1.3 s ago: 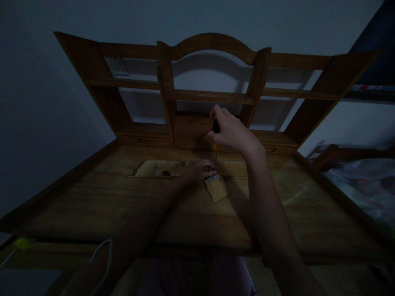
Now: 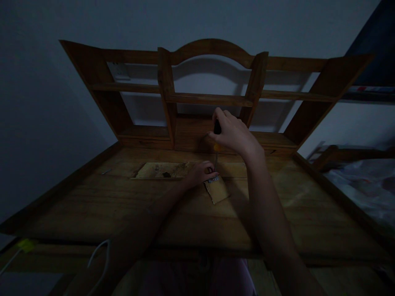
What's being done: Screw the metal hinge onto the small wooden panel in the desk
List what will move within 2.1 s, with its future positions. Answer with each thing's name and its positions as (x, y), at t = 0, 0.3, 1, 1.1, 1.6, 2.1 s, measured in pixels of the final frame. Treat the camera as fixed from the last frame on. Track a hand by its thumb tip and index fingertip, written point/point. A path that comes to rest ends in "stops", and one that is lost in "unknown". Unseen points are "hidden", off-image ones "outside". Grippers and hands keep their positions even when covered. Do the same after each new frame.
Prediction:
yellow and black screwdriver: (217, 142) (216, 142) (222, 129) (222, 128) (230, 125) (235, 126)
right hand: (213, 133)/(212, 122) (215, 133)/(211, 122) (220, 119)/(216, 99) (222, 118)/(218, 98) (229, 114)/(227, 96) (233, 115)/(232, 98)

